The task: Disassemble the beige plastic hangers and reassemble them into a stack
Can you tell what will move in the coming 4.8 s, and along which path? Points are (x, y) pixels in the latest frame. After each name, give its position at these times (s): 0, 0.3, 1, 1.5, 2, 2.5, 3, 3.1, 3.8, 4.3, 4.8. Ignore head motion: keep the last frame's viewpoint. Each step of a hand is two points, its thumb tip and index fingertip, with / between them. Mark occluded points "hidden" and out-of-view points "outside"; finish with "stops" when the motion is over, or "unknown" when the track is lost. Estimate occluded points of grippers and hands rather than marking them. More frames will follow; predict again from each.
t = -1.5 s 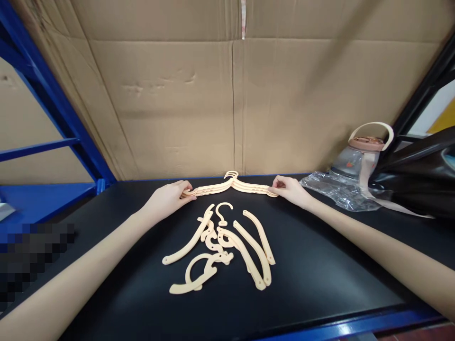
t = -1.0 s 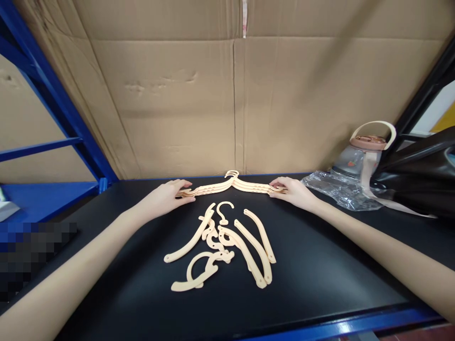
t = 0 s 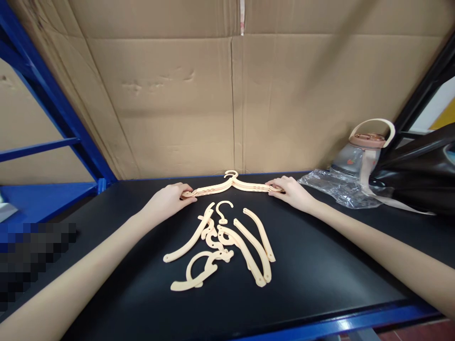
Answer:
left hand: (196, 198)/(193, 194) (206, 196)/(202, 191) (207, 196)/(206, 195) (209, 193)/(211, 194) (214, 191)/(213, 194) (214, 192)/(214, 193) (218, 186)/(218, 188) (218, 186)/(219, 187) (217, 188)/(215, 179) (180, 204)/(179, 190) (181, 200)/(173, 200)
right hand: (269, 192)/(266, 188) (267, 191)/(267, 190) (263, 192)/(263, 192) (264, 190)/(267, 191) (267, 189)/(271, 192) (267, 190)/(270, 192) (266, 185)/(270, 189) (266, 185)/(270, 189) (269, 187)/(271, 182) (281, 195)/(281, 185) (285, 192)/(289, 192)

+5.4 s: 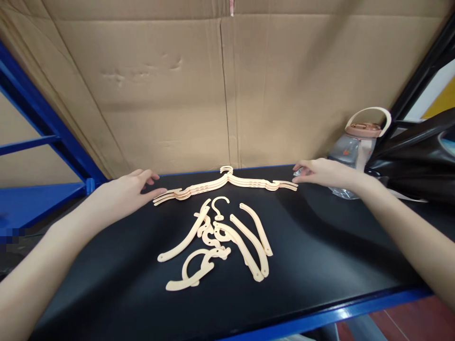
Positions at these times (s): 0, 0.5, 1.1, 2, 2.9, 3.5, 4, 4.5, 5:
beige hanger hook: (218, 205) (218, 205) (219, 205) (245, 198) (269, 170) (266, 177) (264, 179) (263, 180) (258, 185)
beige curved hanger arm: (251, 238) (251, 238) (251, 238) (251, 238) (251, 238) (250, 223) (239, 185) (233, 196) (230, 200)
left hand: (166, 190)/(157, 186) (212, 211)/(203, 213) (217, 221)/(224, 221) (232, 228)/(247, 228) (225, 212)/(230, 202) (233, 210)/(231, 208) (220, 189)/(218, 192) (216, 185)/(202, 203) (228, 200)/(223, 199)
right hand: (292, 180)/(294, 174) (263, 211)/(259, 206) (256, 218)/(254, 216) (245, 219)/(236, 232) (265, 181)/(259, 188) (261, 187)/(256, 192) (263, 186)/(258, 196) (263, 186)/(261, 183) (253, 191)/(260, 201)

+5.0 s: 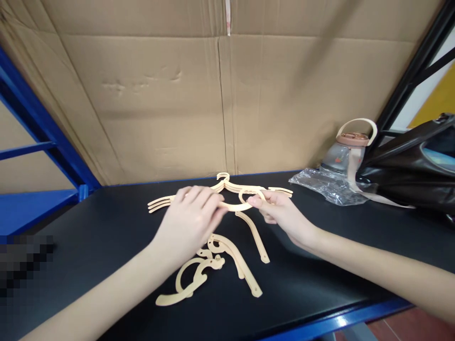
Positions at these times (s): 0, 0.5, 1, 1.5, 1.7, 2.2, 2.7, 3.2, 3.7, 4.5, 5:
beige hanger hook: (255, 192) (256, 189) (254, 186) (246, 225) (242, 244) (237, 256) (246, 245) (248, 251) (247, 251) (250, 193) (218, 187)
beige curved hanger arm: (227, 207) (200, 212) (196, 213) (198, 220) (198, 221) (194, 221) (195, 222) (193, 222) (193, 222) (205, 228) (194, 240)
left hand: (225, 207)/(221, 206) (229, 219)/(231, 216) (226, 218)/(224, 219) (230, 221)/(228, 224) (230, 221)/(229, 226) (227, 222)/(226, 229) (230, 223)/(227, 229) (228, 222)/(226, 228) (224, 224)/(226, 230) (238, 223)/(237, 221) (223, 208)/(220, 209)
right hand: (249, 198)/(256, 208) (258, 191)/(253, 203) (251, 202)/(246, 200) (254, 221)/(239, 219) (254, 231)/(237, 227) (250, 238)/(235, 233) (255, 229)/(235, 228) (257, 232)/(236, 230) (256, 234)/(239, 233) (246, 214)/(240, 208) (249, 223)/(253, 223)

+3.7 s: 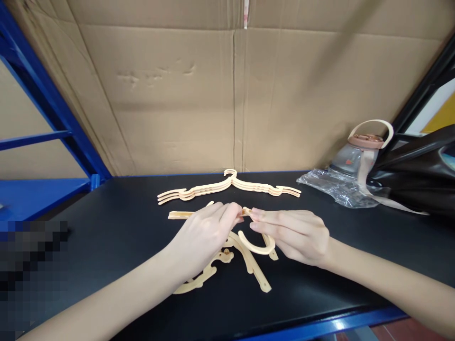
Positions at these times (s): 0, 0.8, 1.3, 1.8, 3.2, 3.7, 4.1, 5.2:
beige hanger hook: (260, 245) (263, 189) (230, 181) (233, 183) (247, 190) (252, 203) (245, 208) (249, 196)
beige curved hanger arm: (205, 214) (217, 221) (205, 231) (206, 230) (208, 234) (206, 243) (204, 226) (205, 219)
beige curved hanger arm: (265, 236) (265, 236) (271, 230) (268, 213) (270, 211) (272, 215) (275, 214) (280, 218)
left hand: (236, 218)/(237, 224) (250, 217)/(248, 216) (235, 202)/(230, 203) (236, 202)/(233, 207) (247, 216)/(244, 220) (248, 234)/(247, 237) (249, 230)/(245, 235) (246, 216)/(246, 213)
right hand: (269, 229)/(252, 227) (259, 209)/(252, 203) (256, 220)/(260, 220) (254, 214)/(252, 213) (252, 224)/(255, 225) (251, 232)/(251, 236) (251, 227)/(251, 229) (251, 219)/(250, 217)

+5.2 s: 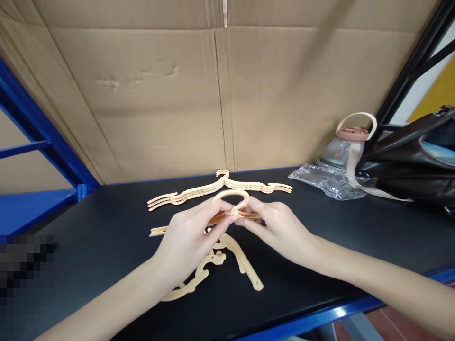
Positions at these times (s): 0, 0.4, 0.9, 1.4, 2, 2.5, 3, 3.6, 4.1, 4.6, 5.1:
beige hanger hook: (237, 197) (254, 161) (262, 161) (285, 165) (268, 198) (272, 199) (254, 210) (276, 185) (311, 187) (315, 179) (314, 184)
beige curved hanger arm: (192, 224) (219, 199) (233, 203) (251, 198) (245, 230) (253, 220) (239, 232) (251, 216) (257, 212) (258, 216) (258, 220)
beige curved hanger arm: (267, 218) (277, 199) (289, 200) (313, 208) (313, 222) (318, 212) (277, 203) (309, 215) (312, 216) (308, 213) (307, 209)
beige notched hanger end piece: (227, 244) (227, 244) (227, 244) (227, 244) (231, 238) (217, 214) (204, 184) (194, 194) (198, 199) (203, 203) (203, 215)
left hand: (233, 218)/(234, 214) (221, 203)/(223, 197) (224, 209)/(220, 208) (220, 227)/(214, 221) (220, 230)/(220, 225) (217, 210)/(215, 218) (214, 195)/(211, 196) (214, 199)/(222, 197) (224, 206)/(224, 211) (231, 219)/(231, 225) (230, 232)/(233, 227)
right hand: (239, 220)/(239, 218) (252, 191)/(252, 199) (249, 208)/(237, 188) (249, 203)/(245, 200) (242, 240)/(245, 236) (249, 223)/(264, 233) (238, 234)/(231, 231) (245, 219)/(242, 218) (249, 214)/(248, 216) (247, 219)/(251, 223) (246, 225)/(250, 232)

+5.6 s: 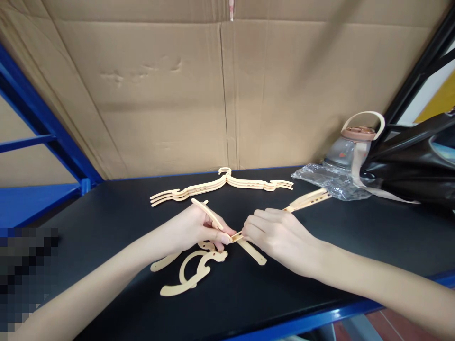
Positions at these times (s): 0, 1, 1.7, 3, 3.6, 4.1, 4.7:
beige hanger hook: (313, 195) (323, 178) (335, 179) (253, 126) (251, 145) (223, 155) (187, 170)
beige curved hanger arm: (258, 225) (268, 215) (267, 210) (211, 155) (212, 157) (164, 179) (186, 202)
beige curved hanger arm: (311, 201) (330, 219) (325, 227) (264, 168) (248, 180) (234, 197) (240, 207)
beige notched hanger end piece: (213, 219) (214, 212) (204, 198) (161, 153) (170, 143) (65, 168) (162, 201)
beige notched hanger end piece: hidden hidden hidden (201, 227) (255, 251) (257, 238) (266, 234)
left hand: (231, 242)/(235, 240) (239, 221)/(242, 226) (239, 208)/(241, 210) (200, 227)/(190, 238) (227, 234)/(239, 241) (219, 220)/(248, 218) (242, 214)/(252, 215)
right hand: (249, 232)/(256, 243) (249, 219)/(255, 225) (251, 211)/(252, 210) (270, 180)/(267, 178) (257, 197)/(241, 210) (247, 232)/(254, 246) (259, 235)/(263, 236)

